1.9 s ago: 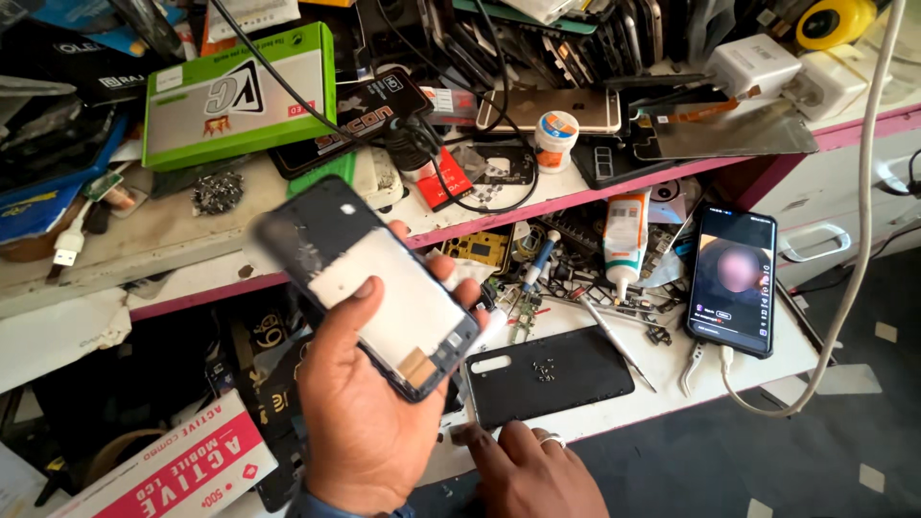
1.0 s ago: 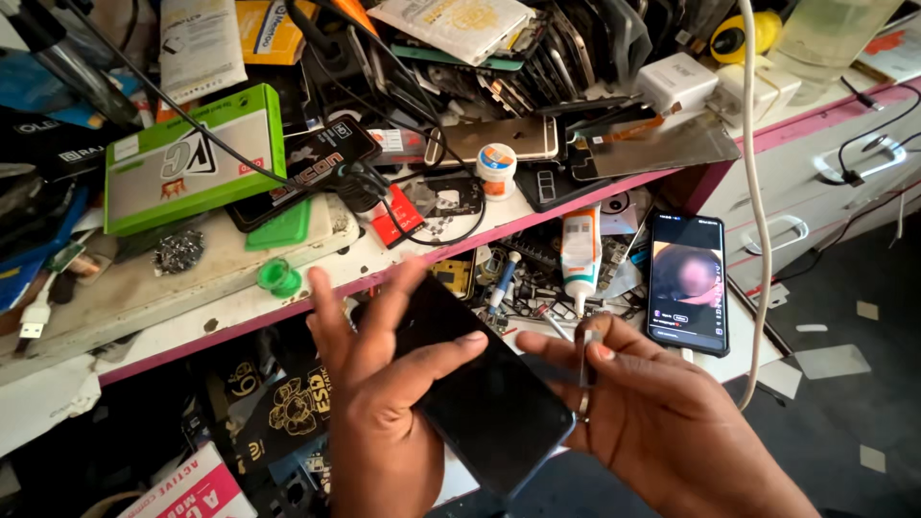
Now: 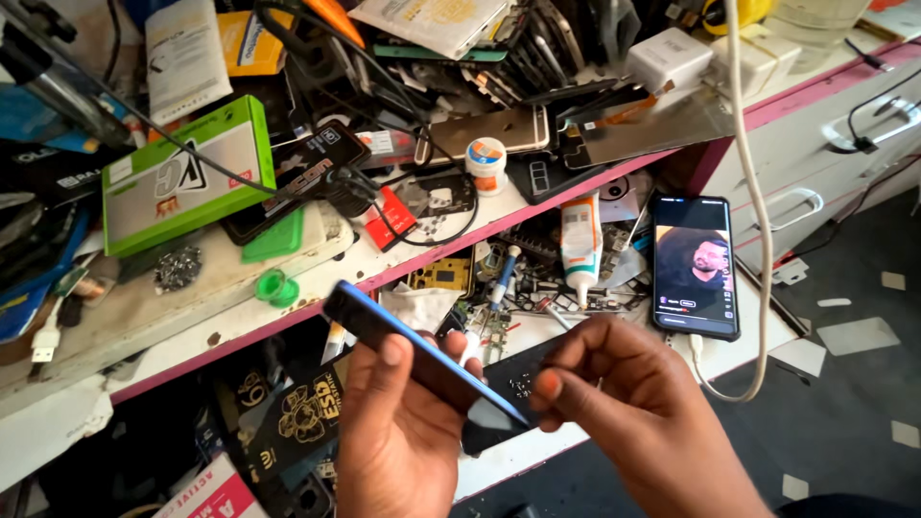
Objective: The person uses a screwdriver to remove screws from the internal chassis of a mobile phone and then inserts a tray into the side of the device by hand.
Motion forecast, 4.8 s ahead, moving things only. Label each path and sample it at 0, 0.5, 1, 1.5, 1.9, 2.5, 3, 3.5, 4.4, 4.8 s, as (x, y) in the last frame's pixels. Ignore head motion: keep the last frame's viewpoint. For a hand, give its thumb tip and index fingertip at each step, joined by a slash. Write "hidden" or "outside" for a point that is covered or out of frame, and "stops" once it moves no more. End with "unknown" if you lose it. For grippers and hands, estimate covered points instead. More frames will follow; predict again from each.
blue-edged smartphone without back cover: (427, 363) (387, 355) (392, 359) (384, 361) (417, 377) (420, 361) (439, 366) (446, 370) (438, 355) (435, 353)
small flat dark metal piece: (531, 364) (507, 383) (505, 385) (507, 392) (505, 426) hidden hidden hidden hidden hidden
left hand: (388, 340)/(402, 327) (351, 345)/(364, 327) (366, 348)/(369, 324) (374, 345)/(369, 322) (389, 366)/(401, 339) (423, 349)/(407, 312) (446, 352)/(433, 313) (454, 354)/(443, 324) (442, 340)/(426, 308) (444, 341)/(426, 305)
right hand: (551, 374)/(554, 371) (527, 401)/(525, 382) (520, 401)/(521, 382) (514, 416)/(524, 399) (524, 438)/(527, 426) (530, 393)/(523, 387) (523, 414)/(507, 397) (523, 424)/(514, 397) (521, 388)/(500, 378) (546, 377)/(525, 360)

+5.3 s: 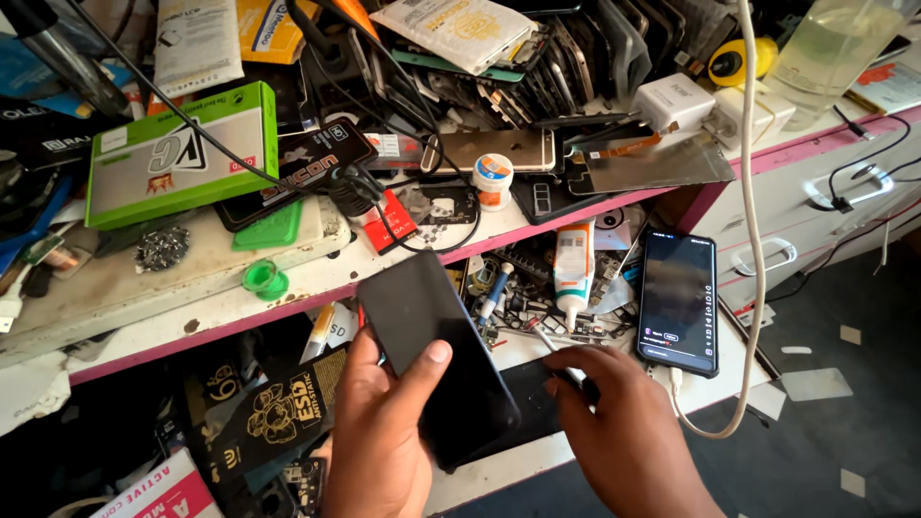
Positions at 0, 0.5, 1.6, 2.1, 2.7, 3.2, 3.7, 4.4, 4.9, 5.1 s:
blue-edged smartphone without back cover: (437, 360) (418, 353) (413, 355) (413, 355) (406, 359) (405, 358) (409, 358) (425, 370) (429, 374) (437, 380)
small flat dark metal piece: hidden hidden (515, 375) (518, 385) (518, 395) (518, 386) (515, 385) (513, 399) stops
left hand: (441, 348)/(417, 293) (404, 339)/(393, 298) (393, 338)/(387, 296) (394, 334)/(389, 299) (397, 340)/(390, 291) (394, 341)/(386, 297) (402, 341)/(394, 299) (422, 357)/(415, 318) (440, 364)/(422, 311) (445, 344)/(430, 303)
right hand: (556, 389)/(554, 359) (563, 399)/(556, 380) (513, 414)/(525, 395) (520, 413)/(540, 378) (518, 413)/(523, 393) (527, 403)/(524, 389) (526, 406)/(525, 392) (517, 420)/(524, 411) (517, 423)/(524, 413) (522, 415)/(529, 415)

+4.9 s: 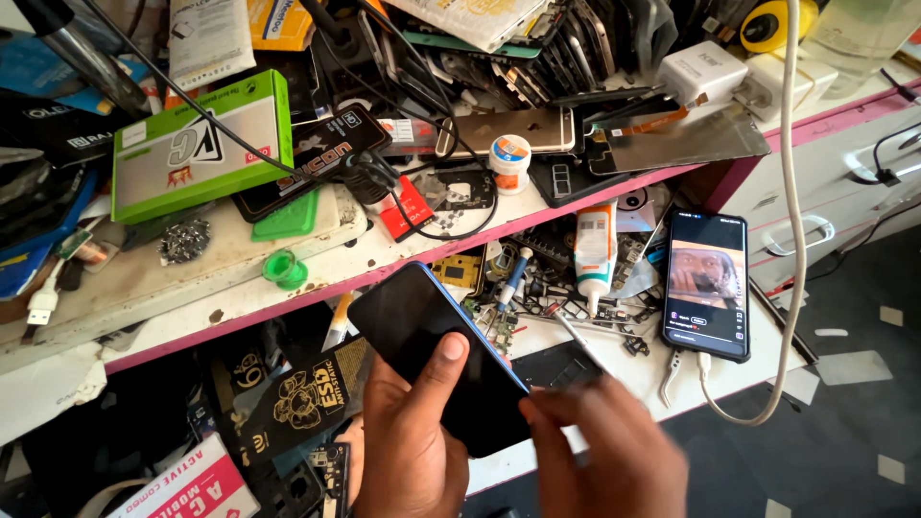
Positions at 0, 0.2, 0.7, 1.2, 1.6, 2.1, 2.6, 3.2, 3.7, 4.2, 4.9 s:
blue-edged smartphone without back cover: (443, 360) (452, 365) (458, 361) (478, 371) (478, 380) (484, 388) (516, 418) (508, 420) (516, 436) (506, 433) (505, 427)
small flat dark metal piece: (532, 388) (533, 389) (539, 375) (549, 375) (560, 381) (542, 370) (559, 357) (578, 342) (580, 349) (573, 365) (569, 384)
left hand: (455, 349)/(435, 297) (458, 329)/(444, 288) (458, 350)/(439, 302) (489, 356)/(486, 325) (514, 374)/(492, 335) (482, 347)/(485, 322) (529, 379)/(533, 352) (495, 352)/(500, 335) (535, 381)/(529, 367) (554, 400)/(523, 383) (565, 444)/(507, 373)
right hand: (534, 408)/(541, 399) (539, 401)/(546, 401) (539, 395)/(547, 380) (550, 396)/(565, 381) (550, 392)/(566, 382) (541, 393)/(552, 382) (563, 384)/(569, 375) (584, 358)/(582, 340) (592, 368)/(582, 349) (577, 381)/(587, 370) (579, 393)/(576, 402)

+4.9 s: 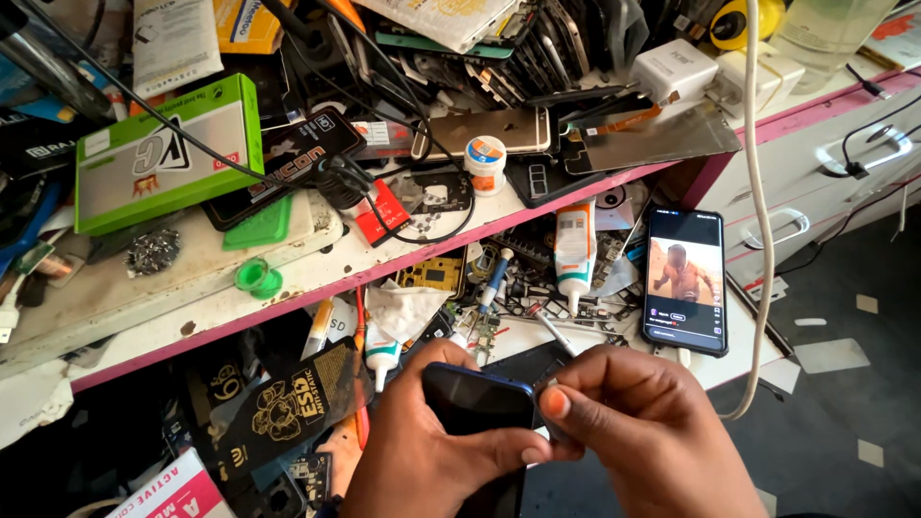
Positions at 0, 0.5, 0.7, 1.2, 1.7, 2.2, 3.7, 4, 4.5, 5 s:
blue-edged smartphone without back cover: (482, 432) (464, 432) (467, 430) (467, 429) (472, 428) (480, 422) (495, 383) (488, 383) (486, 387) (478, 382)
small flat dark metal piece: (547, 386) (553, 352) (541, 362) (533, 369) (531, 375) (529, 382) hidden hidden hidden hidden
left hand: (541, 447)/(484, 377) (511, 415)/(458, 341) (518, 416)/(469, 355) (518, 425)/(469, 377) (526, 437)/(467, 404) (537, 459)/(456, 353) (512, 422)/(453, 318) (536, 419)/(451, 327) (536, 418)/(457, 349) (532, 396)/(453, 344)
right hand: (557, 395)/(554, 403) (567, 368)/(555, 354) (557, 382)/(548, 364) (550, 388)/(542, 373) (540, 418)/(534, 401) (548, 399)/(542, 389) (544, 377)/(543, 372) (542, 380)/(539, 367) (536, 387)/(551, 381) (549, 395)/(542, 370)

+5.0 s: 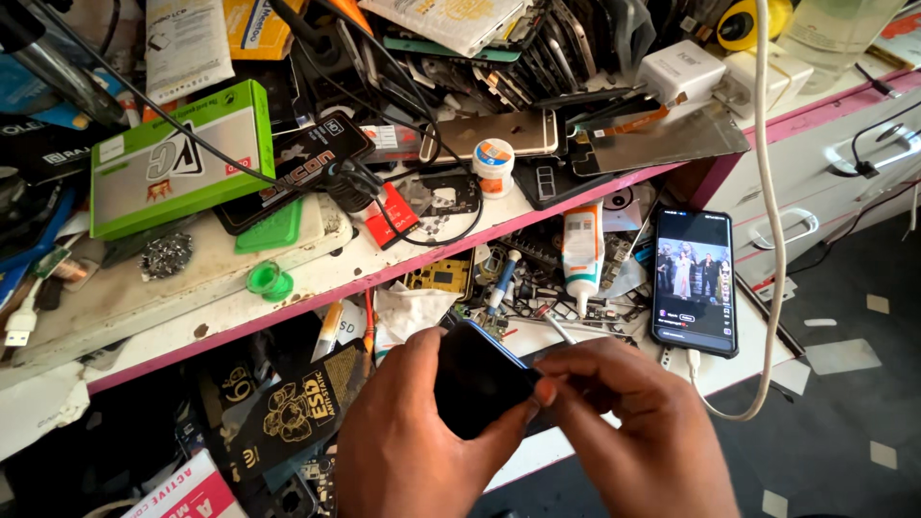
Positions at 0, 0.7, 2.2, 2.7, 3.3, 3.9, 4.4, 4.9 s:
blue-edged smartphone without back cover: (482, 381) (496, 390) (534, 411) (532, 425) (542, 417) (466, 375) (380, 370) (387, 368)
small flat dark metal piece: hidden hidden (566, 347) (571, 358) (576, 369) (553, 367) (533, 365) (514, 381)
left hand: (536, 395)/(457, 344) (540, 407)/(471, 361) (569, 450)/(513, 349) (560, 455)/(509, 376) (577, 479)/(514, 331) (418, 378)/(451, 346) (322, 333)/(369, 318) (327, 344)/(371, 328)
right hand: (553, 395)/(546, 370) (543, 390)/(547, 366) (572, 369)/(569, 350) (560, 388)/(556, 368) (555, 377)/(556, 373) (580, 367)/(584, 357) (538, 386)/(529, 357) (528, 398)/(528, 386)

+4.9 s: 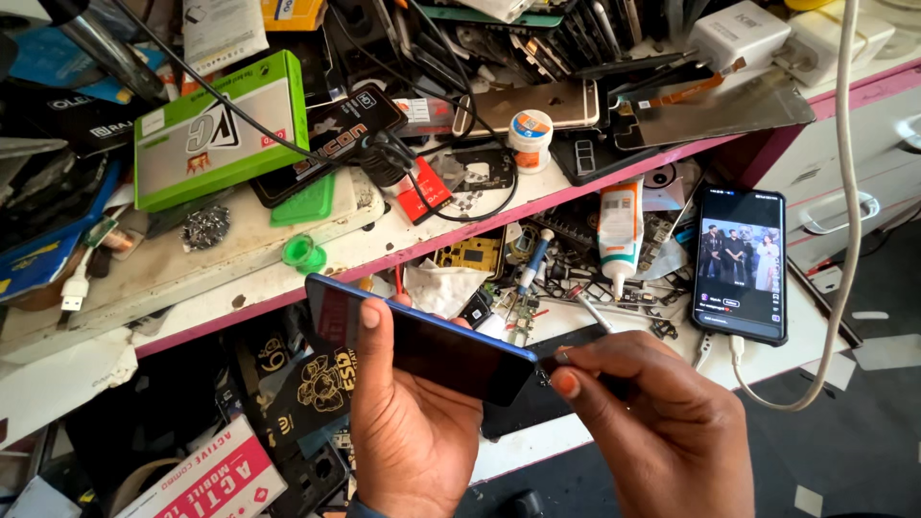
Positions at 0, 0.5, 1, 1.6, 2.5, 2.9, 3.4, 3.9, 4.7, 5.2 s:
blue-edged smartphone without back cover: (423, 342) (436, 337) (444, 338) (446, 331) (453, 305) (472, 306) (466, 300) (477, 327) (461, 336) (453, 334)
small flat dark metal piece: (553, 363) (654, 307) (674, 300) (664, 305) (616, 324) (642, 314) (661, 308) (651, 306) (584, 367) (578, 364)
left hand: (364, 316)/(407, 302) (400, 313)/(416, 280) (395, 325)/(417, 300) (425, 347)/(424, 297) (448, 330)/(427, 280) (416, 346)/(448, 281) (399, 338)/(434, 271) (425, 335)/(438, 298) (424, 321)/(434, 300) (417, 315)/(434, 305)
right hand: (567, 380)/(567, 368) (667, 309)/(658, 307) (693, 300)/(688, 302) (684, 308)/(674, 307) (632, 325)/(627, 319) (657, 319)/(651, 309) (679, 313)/(672, 307) (674, 314)/(666, 305) (599, 364)/(593, 357) (588, 371)/(583, 366)

